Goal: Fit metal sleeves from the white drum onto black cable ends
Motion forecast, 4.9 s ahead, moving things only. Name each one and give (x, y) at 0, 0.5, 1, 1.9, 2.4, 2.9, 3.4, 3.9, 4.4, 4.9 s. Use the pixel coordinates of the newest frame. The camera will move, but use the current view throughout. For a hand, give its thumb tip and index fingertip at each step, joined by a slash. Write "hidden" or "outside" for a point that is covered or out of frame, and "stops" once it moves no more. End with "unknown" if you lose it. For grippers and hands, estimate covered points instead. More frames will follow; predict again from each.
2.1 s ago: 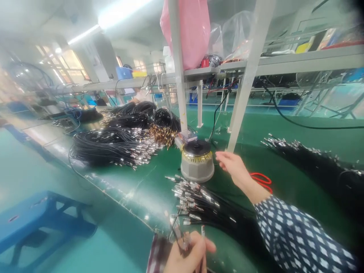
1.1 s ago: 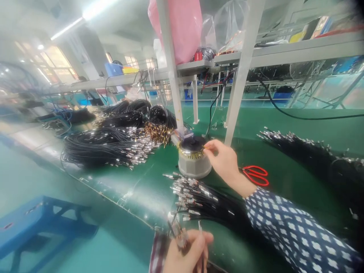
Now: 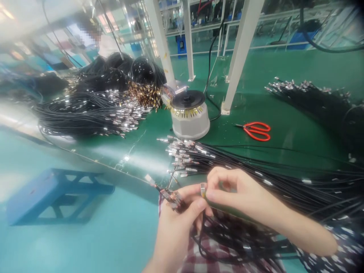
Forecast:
bunch of black cables with metal plugs: (213, 231) (213, 233) (212, 232) hidden hidden (182, 206) (204, 227) (210, 229) (212, 230) (205, 232)
small yellow tape strip: (205, 196) (205, 195) (202, 192) hidden hidden (196, 193) (195, 193) (198, 191) (203, 185) (207, 179)

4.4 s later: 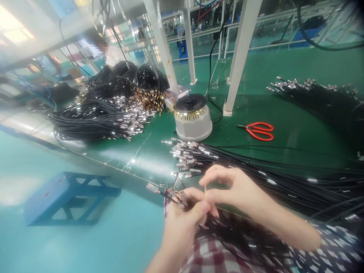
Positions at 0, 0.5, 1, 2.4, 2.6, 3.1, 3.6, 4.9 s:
bunch of black cables with metal plugs: (216, 226) (210, 228) (217, 229) (217, 234) (219, 236) (219, 239) (220, 239) (218, 233)
small yellow tape strip: (206, 184) (210, 178) hidden (203, 178) (204, 178) (203, 180) (203, 180) (199, 175)
small yellow tape strip: hidden hidden hidden (216, 185) (211, 192) (210, 198) (210, 198) (202, 189)
left hand: (211, 199)/(206, 205) (201, 188)/(202, 192) (214, 208)/(214, 205) (207, 197)/(207, 197) (209, 200)/(208, 192) (210, 205)/(208, 191) (210, 206)/(208, 192) (199, 188)/(202, 196)
right hand: (202, 197)/(205, 196) (216, 168)/(211, 168) (204, 183)/(194, 190) (213, 185)/(222, 180) (210, 196)/(220, 187) (209, 195)/(225, 186) (212, 197)/(228, 186) (205, 188)/(206, 194)

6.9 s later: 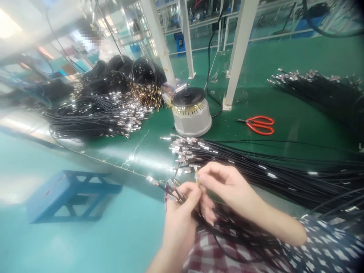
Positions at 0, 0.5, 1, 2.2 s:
bunch of black cables with metal plugs: (216, 229) (209, 223) (181, 216) (219, 220)
small yellow tape strip: (198, 183) (207, 171) hidden hidden
left hand: (201, 185)/(205, 195) (189, 189)/(198, 189) (198, 206)/(208, 216) (219, 202)/(211, 181)
right hand: (197, 174)/(201, 184) (205, 167)/(199, 169) unknown

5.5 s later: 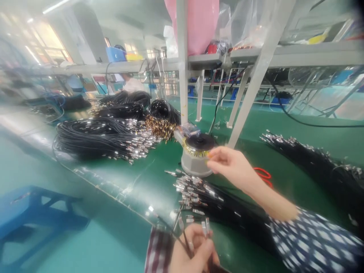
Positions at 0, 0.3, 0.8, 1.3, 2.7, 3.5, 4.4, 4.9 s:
bunch of black cables with metal plugs: (196, 246) outside outside outside outside outside outside outside
small yellow tape strip: (208, 157) (227, 229) (228, 241) (227, 241) (224, 247) (220, 245) (224, 250) (227, 256)
small yellow tape strip: hidden hidden hidden hidden hidden (228, 227) (220, 228) (221, 229)
left hand: (212, 240)/(210, 240) (224, 241)/(214, 243) (228, 245)/(218, 233) (228, 248)/(217, 235) (227, 244)/(219, 237) (229, 252)/(217, 256) (234, 263)/(219, 259) (228, 250)/(228, 266)
right hand: (209, 166)/(209, 161) (227, 231)/(235, 239) (229, 242)/(239, 251) (230, 242)/(237, 251) (228, 248)/(233, 259) (226, 241)/(230, 252) (225, 245)/(232, 258) (227, 240)/(229, 256)

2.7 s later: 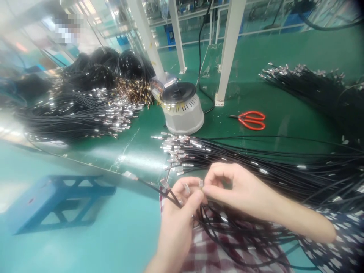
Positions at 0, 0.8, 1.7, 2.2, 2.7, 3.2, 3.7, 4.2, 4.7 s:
bunch of black cables with metal plugs: (215, 229) (215, 230) (216, 233) (214, 234) (211, 227) (211, 232) (219, 237) (221, 242) (220, 243)
small yellow tape strip: hidden (207, 173) (197, 176) (196, 177) (201, 167) (200, 173) (207, 196) stops
left hand: (203, 188)/(198, 183) (205, 193)/(196, 198) (209, 200)/(198, 199) (203, 192)/(204, 203) (200, 193)/(192, 200) (192, 189)/(205, 195) (211, 202)/(207, 183) (212, 203)/(209, 182) (206, 196)/(211, 188)
right hand: (206, 189)/(210, 197) (204, 185)/(207, 192) (201, 188)/(207, 198) (199, 185)/(204, 197) (201, 191)/(196, 183) (208, 173)/(203, 164) (208, 201)/(214, 181) (212, 199)/(218, 183) (211, 198)/(216, 184)

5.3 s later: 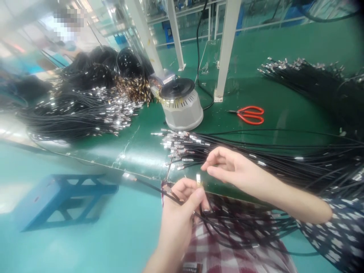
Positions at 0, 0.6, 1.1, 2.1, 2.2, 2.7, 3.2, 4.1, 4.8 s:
bunch of black cables with metal plugs: (215, 224) (215, 223) (214, 219) (213, 223) (213, 222) (210, 222) (203, 216) (206, 212) (188, 190)
left hand: (205, 185)/(199, 191) (203, 184)/(201, 195) (211, 193)/(203, 194) (202, 185)/(195, 183) (197, 183)/(193, 187) (191, 178)/(195, 193) (183, 178)/(189, 177) (200, 182)/(198, 185) (191, 179)/(193, 184)
right hand: (206, 169)/(210, 166) (199, 182)/(207, 190) (199, 183)/(208, 187) (201, 175)/(202, 174) (206, 172)/(206, 172) (208, 195)/(197, 193) (213, 217)/(223, 225) (189, 170)/(195, 178) (173, 99)/(174, 105)

